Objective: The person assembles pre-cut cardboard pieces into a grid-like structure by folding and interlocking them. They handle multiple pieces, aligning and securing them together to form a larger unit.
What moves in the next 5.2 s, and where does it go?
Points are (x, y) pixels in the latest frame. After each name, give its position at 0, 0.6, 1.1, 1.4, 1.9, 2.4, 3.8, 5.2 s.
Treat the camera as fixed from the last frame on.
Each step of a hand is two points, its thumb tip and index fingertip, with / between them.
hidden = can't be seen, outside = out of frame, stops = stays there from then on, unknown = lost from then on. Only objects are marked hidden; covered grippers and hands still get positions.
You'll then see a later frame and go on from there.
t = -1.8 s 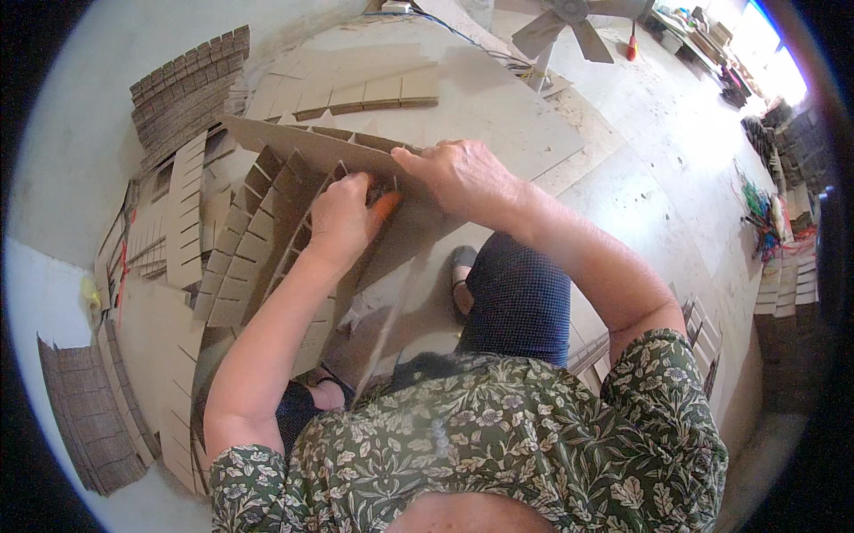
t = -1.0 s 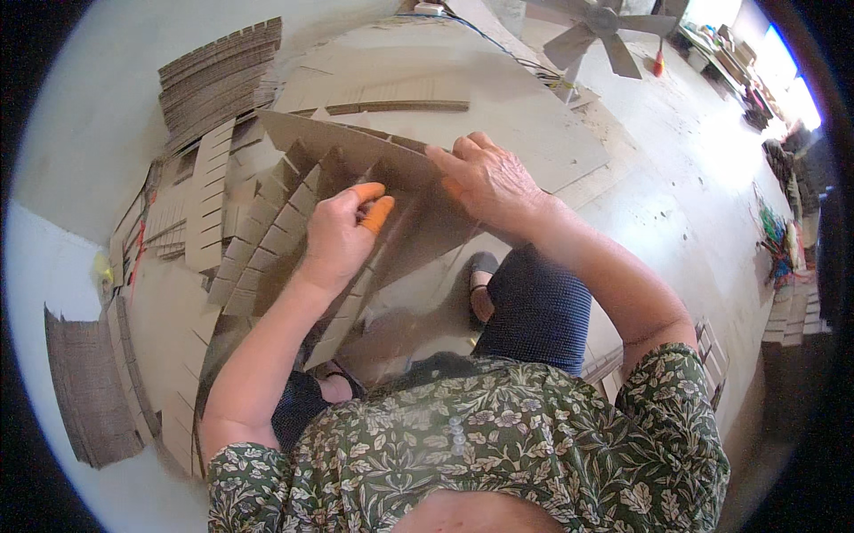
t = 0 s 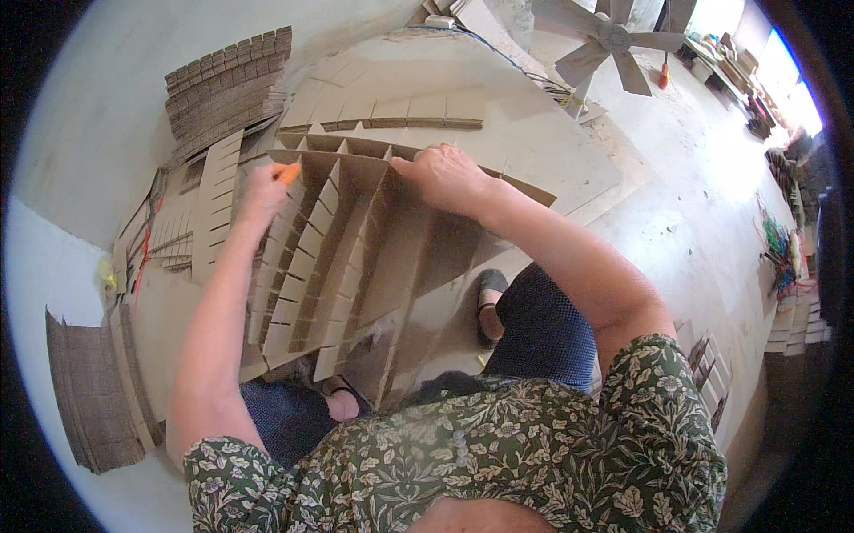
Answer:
cardboard divider grid: (378, 229) (363, 202) (357, 210) (384, 217) (384, 217) (384, 217) (384, 217) (392, 204)
slotted cardboard strip: (400, 180) (401, 144) (412, 149) stops
slotted cardboard strip: (167, 333) (166, 395) (173, 385) (171, 368) (315, 223) (429, 145) (434, 139) (406, 171)
left hand: (296, 169)/(289, 176) (212, 354)/(189, 336) (194, 326)/(194, 324) (173, 319)/(168, 305) (370, 297)/(377, 264) (313, 119)/(323, 86) (319, 108)/(333, 85) (445, 242)/(433, 241)
right hand: (419, 177)/(401, 166) (417, 136)/(403, 123) (423, 215)/(408, 203) (385, 262)/(379, 248) (451, 211)/(435, 204) (534, 171)/(529, 162) (532, 156)/(529, 157) (499, 225)/(509, 227)

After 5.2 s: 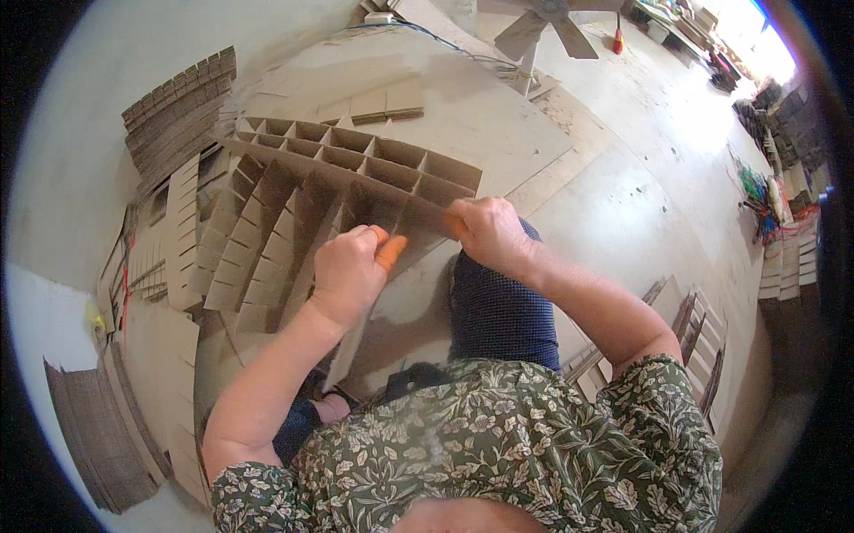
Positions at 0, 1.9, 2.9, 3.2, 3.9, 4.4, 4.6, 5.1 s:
cardboard divider grid: (334, 213) (306, 237) stops
slotted cardboard strip: (340, 180) (319, 179) stops
slotted cardboard strip: (167, 380) (197, 324) (341, 174) (342, 176) (342, 168) (347, 184) (336, 184) (326, 180)
left hand: (394, 242)/(382, 242) (263, 347)/(264, 310) (251, 142)/(249, 124) (255, 139)/(255, 121) (252, 139)/(254, 127) (266, 168)/(262, 155) (383, 254)/(368, 248) (372, 266)/(359, 274)
right hand: (448, 216)/(460, 217) (324, 289)/(320, 285) (462, 188)/(454, 177) (463, 192)/(454, 185) (457, 181)/(456, 175) (452, 197)/(453, 195) (446, 208)/(447, 205) (454, 223)/(463, 227)

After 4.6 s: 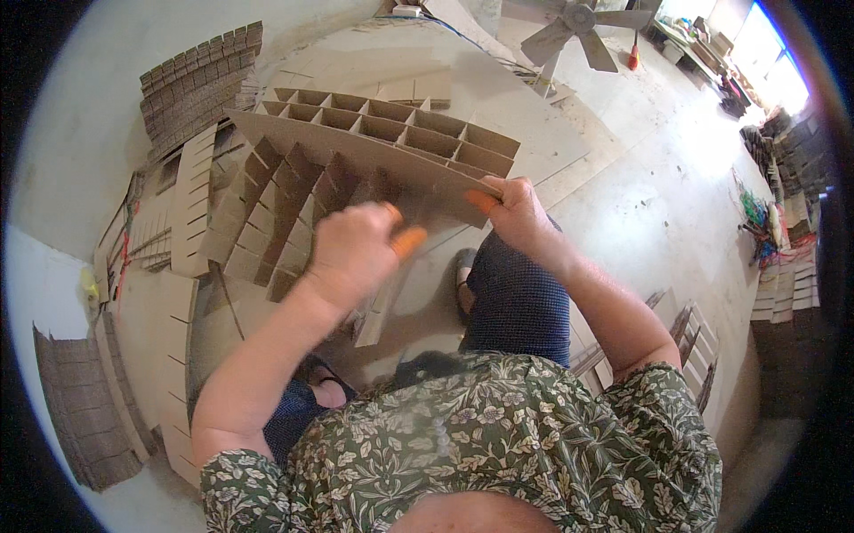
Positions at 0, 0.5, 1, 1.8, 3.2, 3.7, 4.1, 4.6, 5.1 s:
cardboard divider grid: (354, 187) (345, 194) (339, 190) (344, 195) (316, 192) (311, 192) (349, 198) stops
slotted cardboard strip: (367, 157) (358, 152) (358, 146) (349, 149) (329, 160) (329, 158) (365, 141) stops
slotted cardboard strip: (167, 366) (167, 366) (167, 366) (167, 366) (168, 380) (167, 370) (201, 292) (280, 198) (367, 156)
left hand: (407, 231)/(392, 226) (395, 243)/(380, 250) (343, 258)/(328, 245) (245, 276)/(240, 267) (195, 327)/(167, 316) (180, 331)/(171, 326) (217, 307)/(205, 292) (288, 245)/(254, 187) (232, 138)/(234, 112)
right hand: (473, 192)/(472, 190) (478, 209)/(485, 214) (420, 171)/(390, 140) (355, 151)/(326, 125) (361, 163)/(338, 160) (356, 157)/(334, 148) (309, 206)/(306, 222) (435, 147)/(419, 145) (498, 185)/(490, 170)

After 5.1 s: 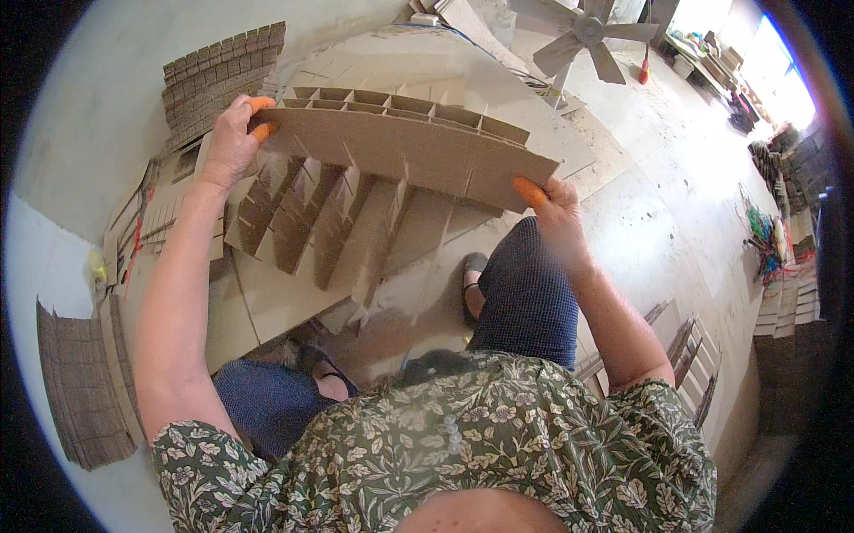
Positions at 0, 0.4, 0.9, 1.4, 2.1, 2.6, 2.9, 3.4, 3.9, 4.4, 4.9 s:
cardboard divider grid: (376, 193) (376, 193) (376, 193) (390, 187) (393, 180) (390, 183) (387, 177) (366, 171) (369, 173) (369, 173) (389, 192)
slotted cardboard strip: (400, 151) (403, 148) (402, 168) (409, 154) (390, 166) (385, 169) (391, 177) (362, 165) (373, 173) hidden hidden
slotted cardboard strip: hidden hidden hidden (177, 348) (177, 348) (177, 348) (177, 348) (180, 354) (178, 319) (327, 236) (391, 137)
left hand: (267, 126)/(271, 101) (275, 126)/(278, 108) (294, 138)/(292, 120) (459, 248)/(445, 238) (445, 240)/(429, 233) (384, 229)/(370, 213) (353, 240)/(348, 222) (200, 308)/(181, 300) (171, 296)/(163, 290) (360, 289)/(348, 256) (418, 309)/(410, 286)
right hand: (518, 187)/(511, 173) (511, 182)/(504, 169) (499, 201)/(500, 202) (501, 185)/(511, 191) (487, 213)/(490, 210) (483, 228)/(464, 189) (498, 217)/(470, 188) (502, 195)/(476, 170) (477, 193)/(471, 164) (473, 189)/(453, 190) (526, 204)/(517, 193)

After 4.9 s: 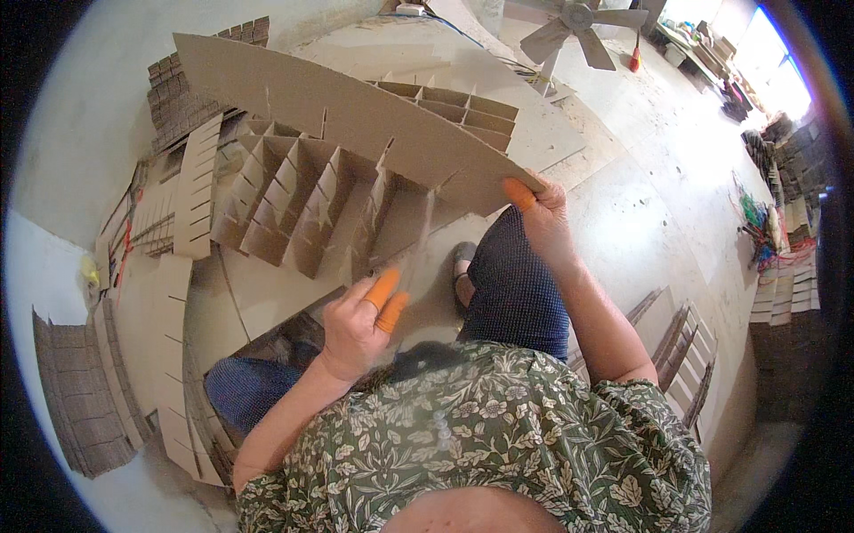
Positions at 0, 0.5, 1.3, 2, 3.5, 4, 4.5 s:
cardboard divider grid: (367, 180) (361, 171) (358, 165) (358, 165) (348, 168) stops
slotted cardboard strip: (360, 120) (357, 153) (343, 167) (344, 167) (295, 165) (290, 169) (291, 173)
left hand: (400, 297)/(392, 274) (398, 297)/(392, 279) (290, 253)/(283, 235) (239, 148)/(244, 140) (274, 195)/(268, 193) (269, 196)/(265, 196) (274, 191)/(267, 187)
right hand: (507, 186)/(497, 175) (488, 187)/(480, 176) (476, 187)/(471, 182) (478, 199)/(478, 193) (351, 159)/(323, 134) (344, 161)/(321, 154) (354, 164)/(323, 147)

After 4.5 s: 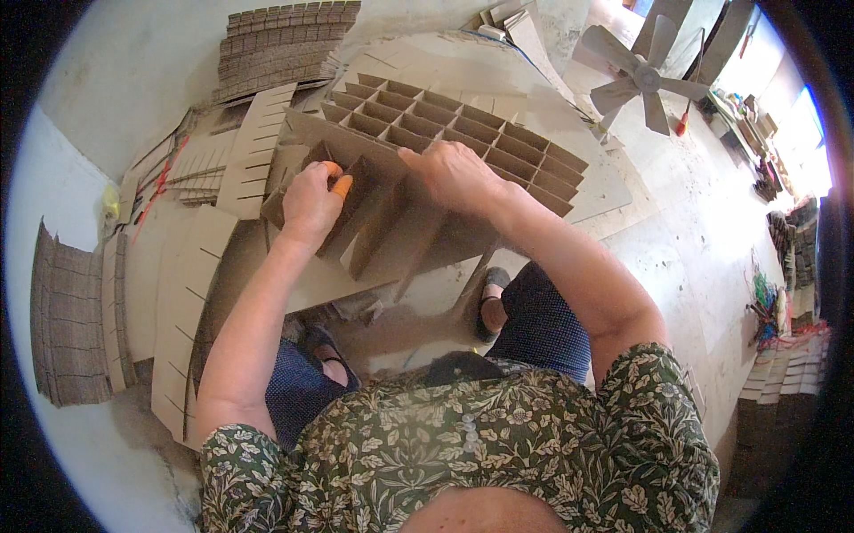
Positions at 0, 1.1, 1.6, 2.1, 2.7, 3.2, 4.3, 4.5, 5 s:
cardboard divider grid: (427, 171) (426, 171) (428, 173) (425, 170) (429, 159) (427, 161) (402, 170) stops
slotted cardboard strip: (400, 171) (395, 172) (395, 174) (394, 175) (398, 170) (399, 181) (381, 183) stops
slotted cardboard strip: (190, 309) (190, 309) (190, 309) (190, 309) (190, 309) (190, 309) (172, 312) (180, 295) (218, 259)
left hand: (344, 178)/(337, 172) (314, 163)/(306, 160) (304, 159)/(299, 158) (345, 172)/(327, 156) (338, 181)/(327, 179) (351, 175)/(342, 179) (198, 249)/(190, 244) (216, 239)/(208, 232) (271, 262)/(261, 243)
right hand: (433, 174)/(405, 149) (440, 186)/(413, 159) (439, 198)/(415, 169) (442, 197)/(419, 166) (433, 204)/(410, 167) (426, 195)/(409, 177) (431, 247)/(422, 230) (411, 254)/(398, 241) (396, 243)/(381, 247)

